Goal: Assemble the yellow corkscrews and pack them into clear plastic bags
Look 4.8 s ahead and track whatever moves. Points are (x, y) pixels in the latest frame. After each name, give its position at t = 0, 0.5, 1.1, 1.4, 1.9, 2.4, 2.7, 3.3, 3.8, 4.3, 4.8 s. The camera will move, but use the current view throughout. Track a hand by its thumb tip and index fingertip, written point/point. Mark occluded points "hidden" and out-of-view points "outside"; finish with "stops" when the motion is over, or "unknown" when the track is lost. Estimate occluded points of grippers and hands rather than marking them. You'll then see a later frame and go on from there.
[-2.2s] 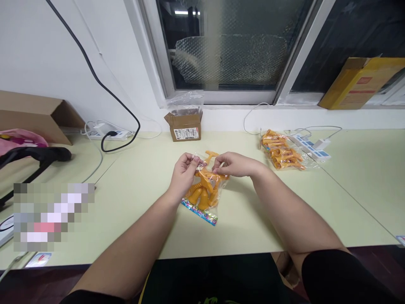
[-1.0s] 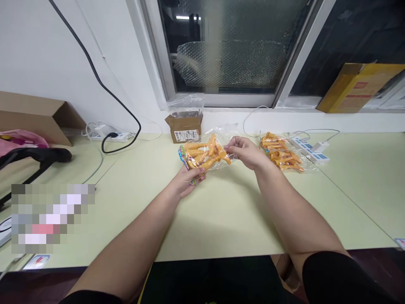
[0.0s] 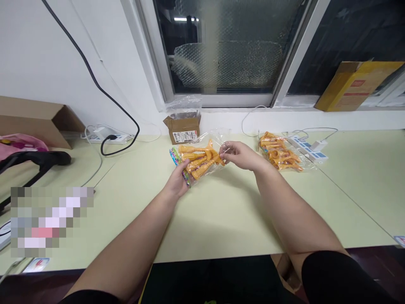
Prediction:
clear plastic bag with colorful header: (199, 160) (203, 166) (201, 162) (194, 162) (200, 167) (206, 175) (206, 175) (208, 178) (210, 180) (209, 180) (208, 185)
yellow T-handled corkscrew: hidden hidden hidden hidden (215, 168) (245, 164) (236, 170) (224, 168) (216, 178) (217, 172) (214, 171)
left hand: (191, 158)/(197, 154) (199, 161)/(202, 158) (193, 157)/(199, 157) (181, 152)/(190, 153) (182, 155)/(192, 159) (195, 164)/(198, 164) (193, 165)/(199, 167) (198, 162)/(198, 165) (200, 166)/(199, 158) (197, 164)/(197, 162) (198, 160)/(193, 166)
right hand: (220, 157)/(222, 157) (222, 167)/(219, 161) (223, 140)/(235, 147) (221, 152)/(224, 154) (223, 170)/(220, 167) (247, 165)/(243, 161) (240, 173)/(240, 170) (230, 167)/(228, 166) (224, 179)/(221, 174) (222, 175)/(219, 172) (220, 173)/(224, 173)

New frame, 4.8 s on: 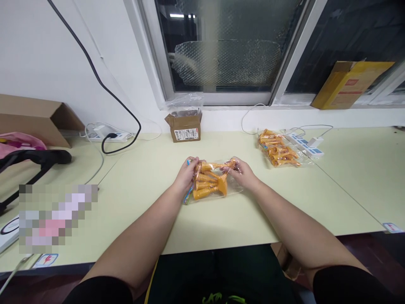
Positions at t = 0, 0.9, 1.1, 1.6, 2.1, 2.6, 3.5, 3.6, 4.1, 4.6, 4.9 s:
clear plastic bag with colorful header: (211, 181) (212, 181) (211, 183) (225, 183) (227, 184) (222, 182) (221, 185) (222, 187) (222, 189) (226, 191) (226, 193)
yellow T-handled corkscrew: (216, 166) (219, 167) (219, 168) (227, 169) (227, 169) (227, 168) (226, 169) (225, 173) (225, 175) (228, 175) (229, 175)
left hand: (201, 156)/(196, 163) (204, 162)/(200, 161) (203, 161)/(198, 159) (168, 167)/(160, 156) (136, 180)/(124, 168) (217, 161)/(217, 166) (214, 162)/(215, 161) (217, 168)/(216, 164) (215, 169)/(211, 166) (214, 170)/(213, 172) (215, 176)/(213, 174)
right hand: (223, 168)/(226, 168) (225, 171)/(226, 169) (223, 173)/(217, 166) (228, 172)/(223, 167) (231, 173)/(228, 169) (230, 174)/(228, 165) (228, 173)/(229, 170) (229, 178)/(227, 172) (231, 180)/(227, 168) (231, 177)/(230, 168) (232, 180)/(229, 166)

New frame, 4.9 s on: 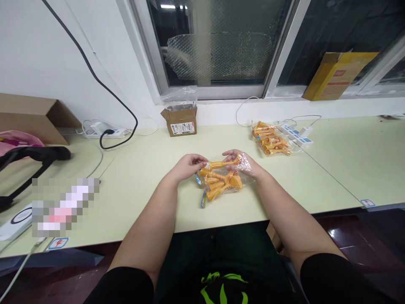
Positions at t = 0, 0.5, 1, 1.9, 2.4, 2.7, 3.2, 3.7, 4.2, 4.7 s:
clear plastic bag with colorful header: (220, 180) (218, 177) (217, 164) (221, 166) (214, 164) (213, 165) (217, 166) (213, 160) (214, 171) (219, 172)
left hand: (209, 165)/(209, 163) (211, 162)/(211, 161) (209, 156)/(208, 155) (223, 170)/(222, 161) (214, 159)/(213, 153) (210, 158)/(216, 152) (209, 154)/(208, 151) (218, 163)/(210, 153) (210, 153)/(210, 153) (207, 148)/(198, 155)
right hand: (225, 168)/(223, 156) (225, 165)/(224, 155) (248, 145)/(244, 134) (235, 148)/(236, 144) (219, 169)/(215, 159) (218, 164)/(211, 161) (225, 156)/(222, 150) (221, 167)/(220, 150) (229, 151)/(226, 155) (231, 147)/(229, 151)

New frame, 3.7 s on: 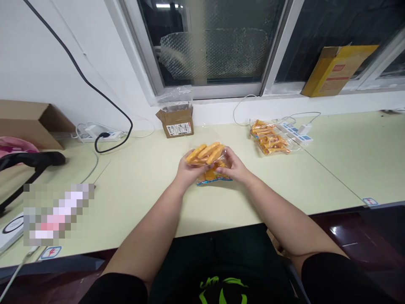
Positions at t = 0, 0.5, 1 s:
clear plastic bag with colorful header: (209, 162) (210, 173) (216, 174)
left hand: (215, 165)/(207, 154) (205, 155)/(206, 155) (202, 150)/(194, 157)
right hand: (217, 169)/(216, 152) (225, 153)/(223, 156) (228, 148)/(226, 152)

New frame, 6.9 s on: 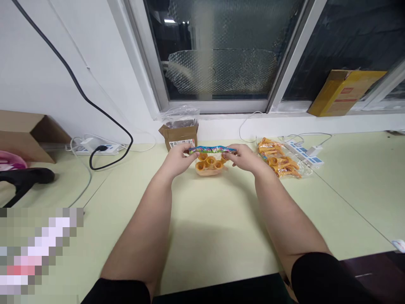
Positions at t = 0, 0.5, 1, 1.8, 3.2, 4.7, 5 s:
clear plastic bag with colorful header: (210, 161) (212, 157) (213, 157) (283, 88) (231, 151) (217, 183) (216, 184)
left hand: (200, 154)/(198, 155) (202, 145)/(198, 147) (202, 142)/(198, 143) unknown
right hand: (223, 155)/(222, 158) (225, 147)/(225, 148) (227, 144)/(226, 146) (301, 110)/(294, 111) (234, 152)/(236, 152) (232, 158)/(228, 154) (224, 159)/(228, 159)

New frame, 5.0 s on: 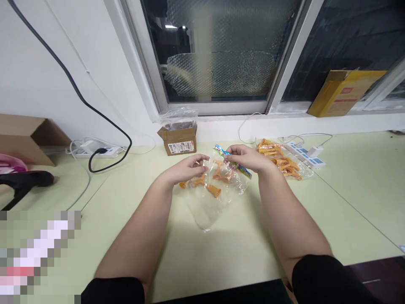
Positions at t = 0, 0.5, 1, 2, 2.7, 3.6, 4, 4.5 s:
clear plastic bag with colorful header: (214, 186) (212, 182) (215, 187) (217, 148) (208, 139) (217, 153) stops
left hand: (210, 169)/(211, 163) (208, 162)/(203, 165) (213, 166)/(208, 168) (194, 152)/(192, 146) (188, 153)/(185, 150) (193, 159)/(190, 154) (196, 163)/(193, 159) (197, 165)/(198, 164)
right hand: (222, 160)/(227, 160) (227, 159)/(235, 158) (225, 153)/(229, 157) (251, 126)/(252, 133) (234, 149)/(235, 147) (239, 158)/(239, 154) (244, 160)/(244, 155) (240, 158)/(238, 155)

